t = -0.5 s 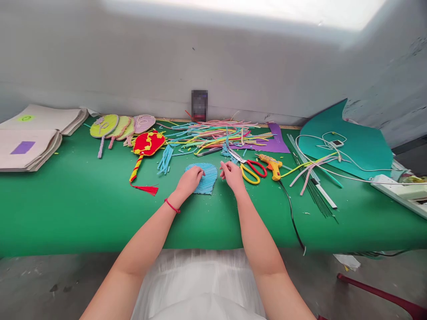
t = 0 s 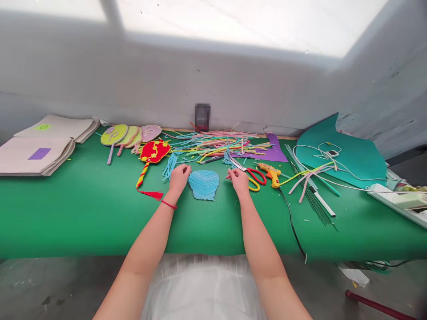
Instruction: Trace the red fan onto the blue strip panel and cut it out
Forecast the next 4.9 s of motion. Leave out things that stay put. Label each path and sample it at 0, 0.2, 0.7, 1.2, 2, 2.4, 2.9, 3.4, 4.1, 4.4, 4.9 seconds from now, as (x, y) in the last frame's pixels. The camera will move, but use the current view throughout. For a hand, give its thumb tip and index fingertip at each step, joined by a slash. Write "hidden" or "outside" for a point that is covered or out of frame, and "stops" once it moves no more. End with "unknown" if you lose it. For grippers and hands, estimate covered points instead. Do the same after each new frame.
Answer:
bunch of light blue pipe cleaners: hidden hidden hidden (199, 139) (199, 138) (197, 134) (196, 133) (175, 92) (224, 130) (240, 138) (239, 145)
left hand: (190, 167)/(191, 173) (198, 173)/(200, 176) (199, 172)/(202, 173) (189, 148)/(191, 143) (184, 137)/(186, 138) (179, 129)/(181, 130) (175, 133)/(175, 134) (162, 114)/(158, 117) (198, 144)/(193, 143) (202, 139)/(200, 142) (209, 144)/(208, 146)
right hand: (228, 169)/(228, 174) (222, 172)/(223, 174) (231, 164)/(230, 168) (216, 146)/(214, 143) (209, 150)/(207, 144) (211, 148)/(208, 145) (216, 144)/(215, 141) (217, 142)/(215, 141) (201, 131)/(199, 137) (218, 131)/(216, 139) (221, 135)/(219, 142)

